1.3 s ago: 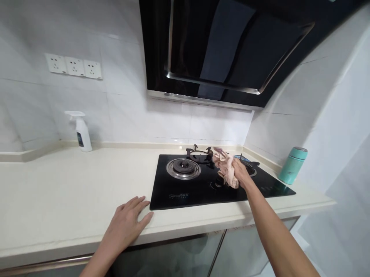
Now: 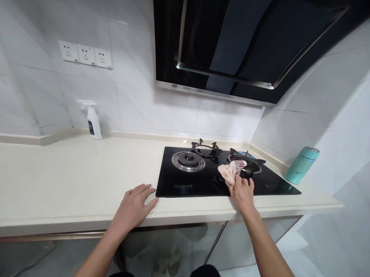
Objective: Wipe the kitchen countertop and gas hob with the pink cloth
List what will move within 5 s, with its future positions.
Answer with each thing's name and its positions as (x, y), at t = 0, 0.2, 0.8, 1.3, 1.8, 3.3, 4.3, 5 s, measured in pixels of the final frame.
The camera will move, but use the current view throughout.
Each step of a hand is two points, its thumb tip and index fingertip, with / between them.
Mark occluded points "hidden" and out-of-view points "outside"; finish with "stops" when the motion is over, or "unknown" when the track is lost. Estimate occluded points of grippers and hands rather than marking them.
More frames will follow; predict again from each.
pink cloth: (231, 171) (232, 180) (248, 187) (261, 192) (202, 185) (169, 197) (162, 209) (234, 211)
left hand: (154, 197)/(154, 190) (154, 198)/(154, 190) (154, 198)/(155, 190) (154, 198)/(154, 190) (154, 199)/(155, 191) (155, 197)/(154, 191) (145, 201)/(153, 190) (153, 198)/(153, 191)
right hand: (233, 185)/(234, 176) (236, 194)/(236, 184) unknown

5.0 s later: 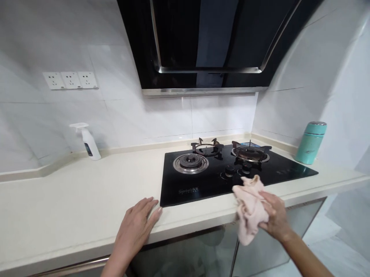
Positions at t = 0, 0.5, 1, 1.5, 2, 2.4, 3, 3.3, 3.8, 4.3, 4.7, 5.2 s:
pink cloth: (250, 207) (216, 214) (167, 225) (177, 221) (206, 217) (151, 232) (68, 257) (167, 230) (172, 229) (54, 262) (148, 234) (149, 235)
left hand: (159, 210)/(158, 202) (161, 208)/(160, 200) (159, 222)/(161, 202) (181, 253)/(188, 209) (230, 230)/(227, 207) (171, 245)/(162, 226) (87, 248)/(86, 239) (188, 236)/(178, 223) (191, 239)/(181, 221) (74, 244)/(77, 232) (162, 226)/(155, 213) (160, 215)/(155, 209)

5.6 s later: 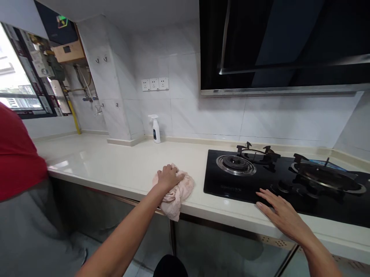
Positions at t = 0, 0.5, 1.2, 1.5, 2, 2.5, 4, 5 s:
pink cloth: (175, 190) (177, 190) (157, 186) (145, 186) (183, 202) (165, 202) (191, 200) (205, 190)
left hand: (182, 175)/(177, 173) (191, 178)/(184, 174) (169, 176)/(170, 174) (156, 176)/(156, 173) (198, 193)/(194, 187) (174, 189)/(175, 184) (209, 190)/(210, 183) (222, 177)/(222, 175)

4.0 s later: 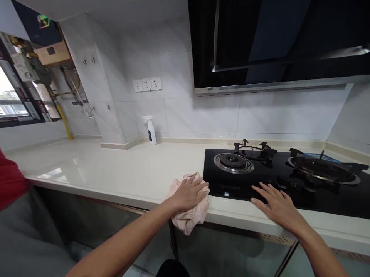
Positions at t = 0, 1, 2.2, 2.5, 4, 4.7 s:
pink cloth: (190, 202) (204, 191) (217, 187) (222, 189) hidden (188, 197)
left hand: (208, 191)/(209, 184) (220, 176)/(220, 174) (229, 168)/(219, 162) (237, 171)/(229, 167) unknown

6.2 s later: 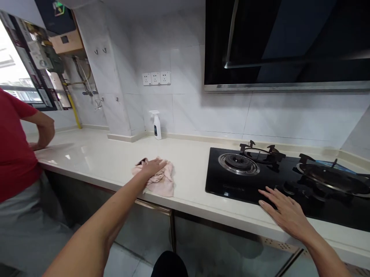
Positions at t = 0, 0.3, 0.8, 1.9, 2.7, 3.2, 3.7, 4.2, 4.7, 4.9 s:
pink cloth: (156, 176) (139, 182) (166, 197) (180, 207) (180, 209) (179, 209) (183, 194) (189, 183) stops
left hand: (164, 166)/(167, 163) (147, 171)/(150, 166) (180, 186)/(176, 179) (191, 197)/(190, 189) (190, 199)/(190, 195) (184, 189)/(186, 190) (196, 178)/(192, 169) (198, 169)/(194, 165) (197, 166)/(192, 161) (197, 166)/(193, 161)

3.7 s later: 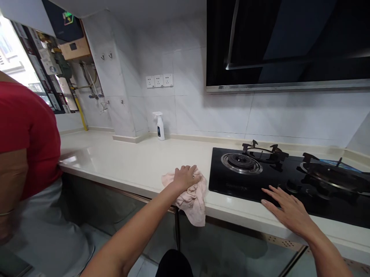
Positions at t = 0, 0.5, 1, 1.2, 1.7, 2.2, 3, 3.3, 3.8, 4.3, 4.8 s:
pink cloth: (188, 192) (193, 182) (194, 180) (194, 181) (196, 195) (194, 198) (176, 163) (151, 169) (197, 187) (188, 199) (215, 200)
left hand: (200, 177)/(196, 169) (201, 168)/(198, 164) (201, 165)/(196, 161) (201, 165)/(196, 161) (204, 177)/(200, 172) (206, 181)/(206, 175) (180, 152)/(179, 153) (158, 157)/(155, 157) (205, 172)/(202, 167) (196, 183)/(198, 179) (230, 181)/(228, 173)

